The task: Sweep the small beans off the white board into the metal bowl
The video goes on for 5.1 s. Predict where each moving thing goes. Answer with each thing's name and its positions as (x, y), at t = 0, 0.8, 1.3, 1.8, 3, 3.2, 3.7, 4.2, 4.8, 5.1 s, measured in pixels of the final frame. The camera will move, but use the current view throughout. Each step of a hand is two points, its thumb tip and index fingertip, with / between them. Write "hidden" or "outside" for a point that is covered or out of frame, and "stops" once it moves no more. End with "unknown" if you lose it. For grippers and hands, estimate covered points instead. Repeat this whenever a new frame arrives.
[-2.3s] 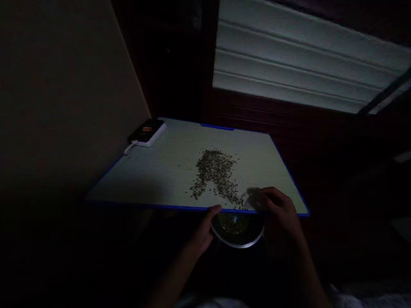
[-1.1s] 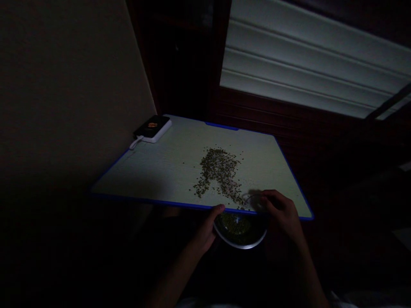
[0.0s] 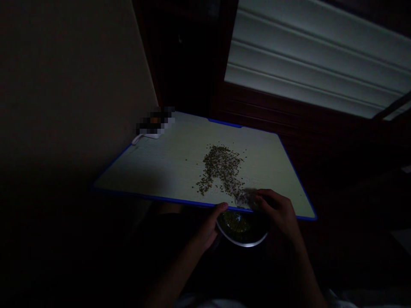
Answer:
clear plastic spoon: (249, 198) (261, 199) (258, 199) (259, 198) (255, 199) (255, 200) (248, 196) (245, 198) stops
right hand: (256, 198)/(253, 195) (267, 198)/(265, 196) (264, 200)/(262, 196) (266, 199)/(265, 195) (264, 201)/(262, 198) (261, 201)/(259, 198) (255, 198)/(252, 194) (253, 199)/(249, 194) stops

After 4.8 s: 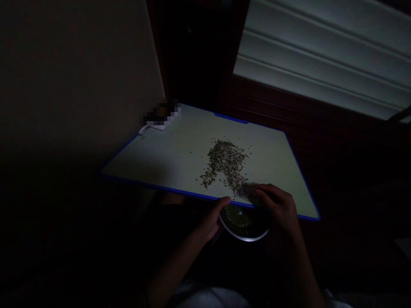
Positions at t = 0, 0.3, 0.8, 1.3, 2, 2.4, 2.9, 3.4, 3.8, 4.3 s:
clear plastic spoon: (249, 192) (247, 194) (246, 193) (245, 193) (248, 194) (266, 185) stops
left hand: (230, 198)/(232, 196) (230, 199)/(231, 196) (230, 199)/(231, 195) (231, 198)/(232, 196) (231, 199)/(233, 197) (230, 199)/(228, 192) (228, 199)/(227, 194) (225, 198)/(224, 193) (225, 198)/(223, 193) (226, 198)/(225, 197)
right hand: (256, 193)/(254, 190) (254, 194)/(252, 191) (254, 195)/(251, 192) (254, 196)/(251, 192) (259, 196)/(257, 193) (278, 186)/(277, 185) (274, 192)/(271, 190) stops

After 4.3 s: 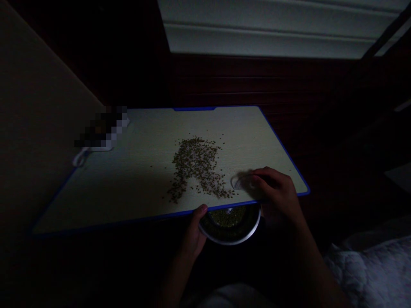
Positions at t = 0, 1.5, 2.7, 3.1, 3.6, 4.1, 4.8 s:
clear plastic spoon: (245, 181) (244, 190) (244, 185) (246, 182) (245, 176) (243, 176) (243, 185)
right hand: (253, 179)/(251, 177) (251, 189)/(246, 186) (253, 185)/(253, 185) (255, 183)/(254, 182) (256, 176)/(255, 175) (253, 179)/(251, 176) (256, 184)/(254, 182)

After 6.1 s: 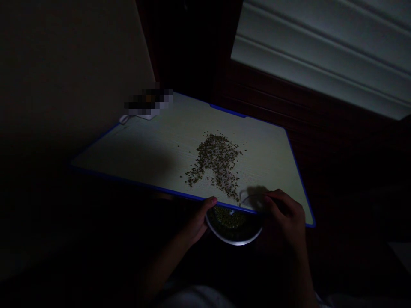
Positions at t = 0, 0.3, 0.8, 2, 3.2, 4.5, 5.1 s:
clear plastic spoon: (254, 198) (255, 197) (253, 202) (254, 202) (261, 186) (256, 198) (258, 191)
right hand: (264, 200)/(263, 199) (266, 199)/(264, 198) (263, 202)/(261, 201) (263, 202)/(261, 201) (275, 192)/(273, 190) (266, 200)/(265, 200) (270, 195)/(268, 193)

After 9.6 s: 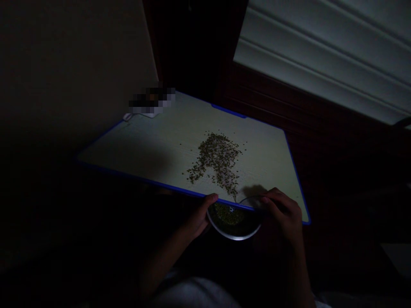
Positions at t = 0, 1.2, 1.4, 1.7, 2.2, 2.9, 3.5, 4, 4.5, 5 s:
clear plastic spoon: (252, 200) (250, 181) (253, 182) (248, 187) (251, 186) (252, 192) stops
round metal bowl: (234, 222) (230, 219) (230, 219) (229, 217) (229, 217) (228, 224) (226, 227) (227, 228) (226, 231) (227, 228)
left hand: (218, 194)/(219, 193) (217, 194)/(220, 191) (218, 193)/(221, 191) (218, 193)/(221, 192) (217, 193)/(221, 190) (215, 199)/(215, 199) (211, 200)/(213, 203) (211, 200)/(212, 205) (209, 202)/(211, 203) (210, 199)/(215, 200)
right hand: (262, 200)/(260, 200) (261, 184)/(259, 182) (263, 183)/(263, 181) (258, 186)/(258, 180) (262, 186)/(261, 181) (263, 192)/(260, 193) stops

